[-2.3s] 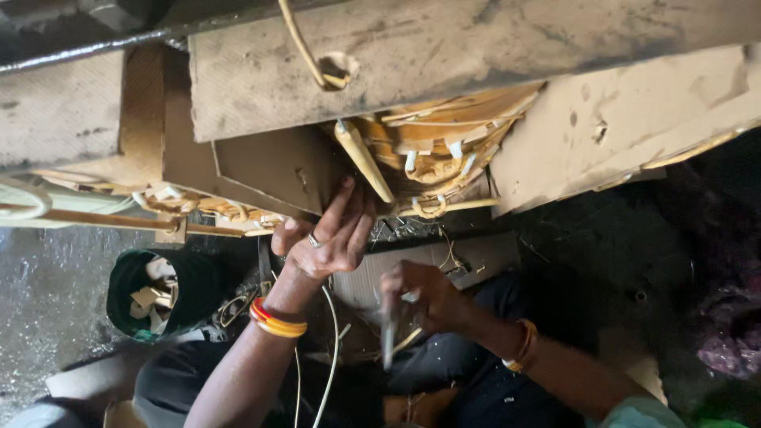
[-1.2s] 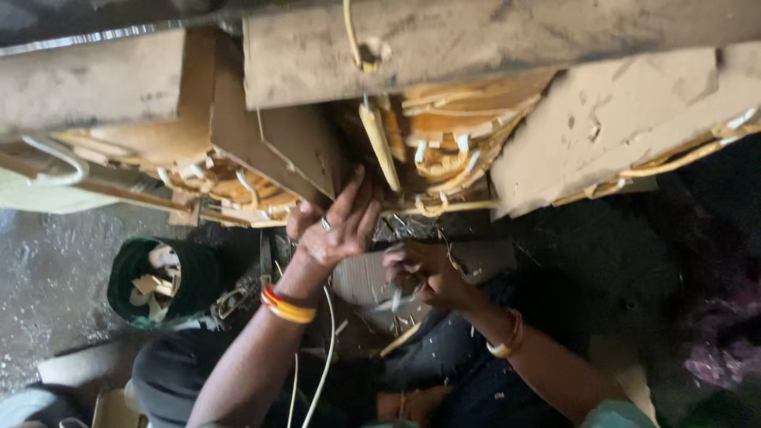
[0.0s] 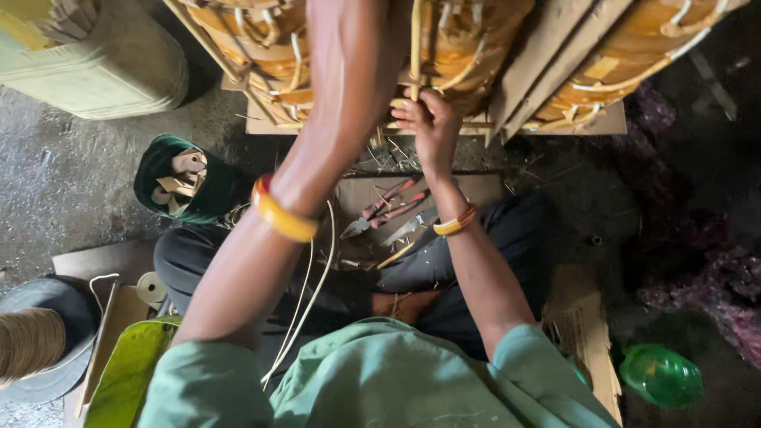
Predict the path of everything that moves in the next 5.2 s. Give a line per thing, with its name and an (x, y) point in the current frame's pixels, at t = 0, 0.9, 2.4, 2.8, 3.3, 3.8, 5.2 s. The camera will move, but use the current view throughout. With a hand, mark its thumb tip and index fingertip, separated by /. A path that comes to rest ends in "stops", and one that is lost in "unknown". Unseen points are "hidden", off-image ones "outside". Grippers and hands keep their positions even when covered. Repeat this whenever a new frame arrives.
small steel knife: (413, 225) (413, 225) hidden (431, 192) (345, 158) (353, 159) hidden
thin copper lead wire: hidden (358, 77) (328, 149) (334, 156) (332, 158) (332, 153) hidden
thick yellow sleeved lead: (416, 48) (430, 23) hidden hidden hidden hidden hidden
left hand: (397, 5)/(388, 7) (362, 101)/(368, 101) (319, 164)/(321, 163) (334, 172)/(340, 182) (332, 179)/(343, 182) (335, 179)/(346, 184) (178, 312)/(166, 307)
right hand: (408, 99)/(405, 93) (419, 101)/(418, 92) (416, 233)/(417, 232) (426, 213)/(423, 211) (351, 162)/(351, 162) (358, 167)/(358, 162) (381, 248)/(378, 244)

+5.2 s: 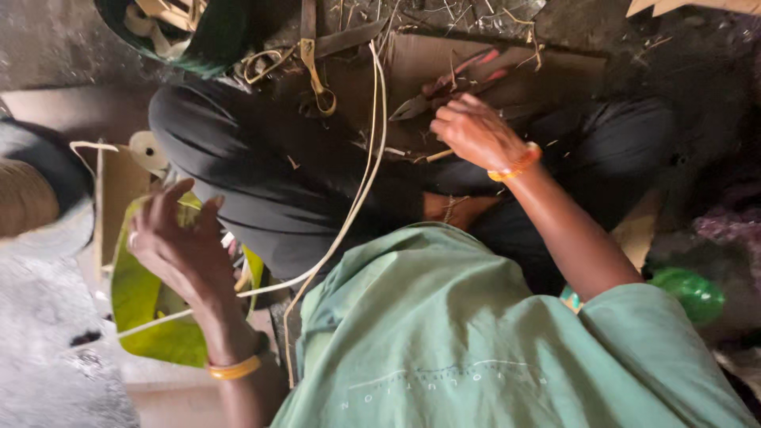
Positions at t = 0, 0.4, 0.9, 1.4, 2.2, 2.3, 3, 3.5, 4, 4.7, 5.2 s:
teal-handled side cutters: hidden (573, 275) (577, 265) (612, 206) (477, 176) (482, 181) (464, 196) (449, 186) (445, 182) (428, 142) (428, 140)
long white insulating sleeve: (335, 244) (335, 244) (407, 104) (458, 152) (414, 216) (414, 222) (391, 233) (375, 230) (367, 227) (371, 213) (371, 213)
left hand: (203, 194)/(187, 186) (358, 167)/(364, 162) (401, 139)/(411, 126) (448, 173)/(467, 172) (449, 175)/(473, 152) (454, 186)/(479, 160) (421, 204)/(448, 181) (407, 190)/(432, 158) (403, 187)/(429, 152) (399, 164)/(420, 159) outside
right hand: (438, 134)/(435, 128) (629, 286)/(651, 284) (552, 268)/(566, 260) (584, 216)/(580, 202) (470, 189)/(470, 170) (469, 196)/(467, 184) (440, 209)/(444, 188) (425, 203)/(427, 184) (425, 196)/(423, 189) (424, 99)/(414, 87) (436, 92)/(433, 79)

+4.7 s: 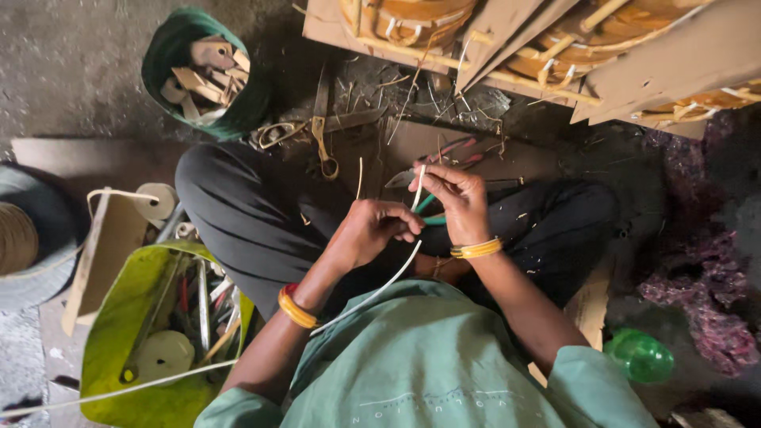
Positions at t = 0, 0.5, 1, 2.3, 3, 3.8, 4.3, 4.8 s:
short white sleeve piece: (419, 188) (427, 188) (410, 194) (419, 131) (425, 101) (428, 68) (437, 59) (445, 35)
thin copper lead wire: (407, 97) (415, 99) (418, 110) (426, 78) (428, 81) (434, 92) (455, 84) (465, 48)
left hand: (402, 229)/(421, 226) (412, 83)/(420, 87) (417, 93)/(423, 96) (420, 89)/(427, 91) (422, 78)/(435, 79) (430, 72)/(438, 76) (444, 75)/(451, 80) (457, 23)/(465, 31)
right hand: (425, 178)/(417, 167) (433, 172)/(431, 162) (414, 179)/(411, 169) (425, 104)/(429, 101) (422, 101)/(414, 103) (432, 109)/(430, 125) (463, 106)/(456, 115) (495, 65)/(481, 73)

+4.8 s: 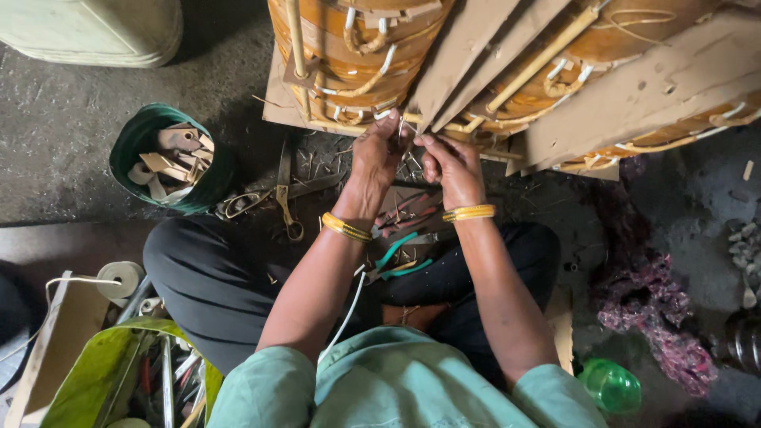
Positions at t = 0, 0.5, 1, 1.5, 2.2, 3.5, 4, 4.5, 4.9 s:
left hand: (394, 105)/(402, 111) (401, 128)/(392, 117) (395, 115)/(393, 116) (393, 129)/(391, 136) (396, 133)/(391, 112) (388, 111)/(394, 124) (389, 124)/(386, 124) (393, 125)/(389, 125) (391, 120)/(392, 137)
right hand: (427, 139)/(418, 145) (417, 136)/(406, 132) (458, 128)/(460, 120) (456, 124)/(454, 118) (451, 131)/(447, 125) stops

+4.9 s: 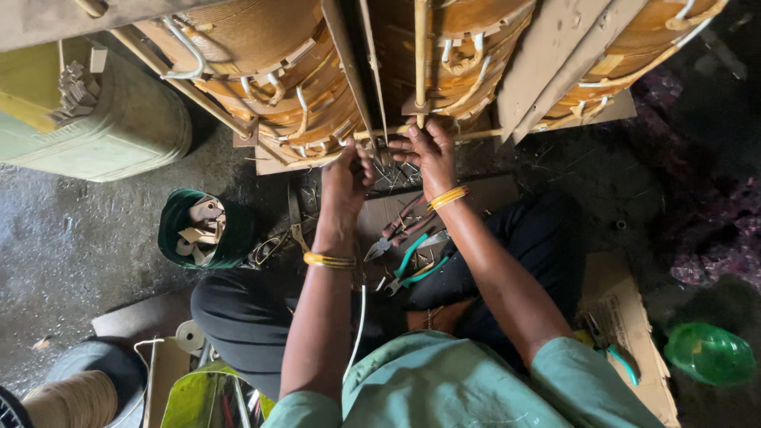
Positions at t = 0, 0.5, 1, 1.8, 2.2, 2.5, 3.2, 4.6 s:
thick yellow sleeved lead: (421, 55) (420, 56) (420, 62) (419, 64) (419, 63) (419, 63) (418, 68) (419, 71)
left hand: (353, 139)/(361, 153) (357, 142)/(358, 144) (353, 140)/(351, 147) (353, 142)/(357, 148) (358, 151)/(350, 149) (343, 141)/(350, 142) (354, 150)/(356, 148) (352, 153)/(364, 160)

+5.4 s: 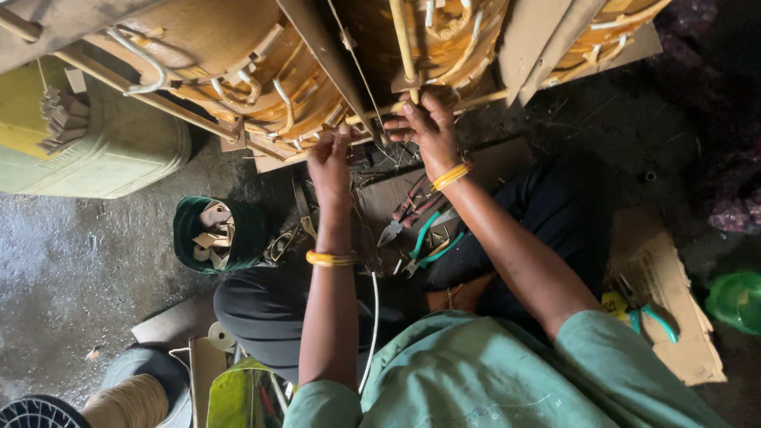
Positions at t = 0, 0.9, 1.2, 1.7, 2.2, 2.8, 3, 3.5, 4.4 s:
teal-handled side cutters: (427, 250) (424, 249) (415, 175) (390, 156) (408, 163) (391, 264) stops
teal-handled needle-nose pliers: (642, 311) (642, 311) (642, 311) (642, 311) (642, 311) (637, 324) (639, 334) (462, 207) (394, 155)
left hand: (350, 128)/(352, 132) (349, 132)/(359, 130) (362, 130)/(369, 126) (365, 131)/(367, 127) (364, 132)/(366, 127) (333, 139)/(334, 147) (331, 140)/(333, 147) (353, 142)/(353, 128) (371, 146)/(370, 124)
right hand: (408, 105)/(403, 98) (429, 253)/(423, 232) (411, 186)/(413, 175) (399, 170)/(396, 137) (390, 168)/(404, 185) (640, 320)/(667, 300) (612, 342)/(635, 320) (468, 226)/(452, 216) (388, 165)/(394, 177)

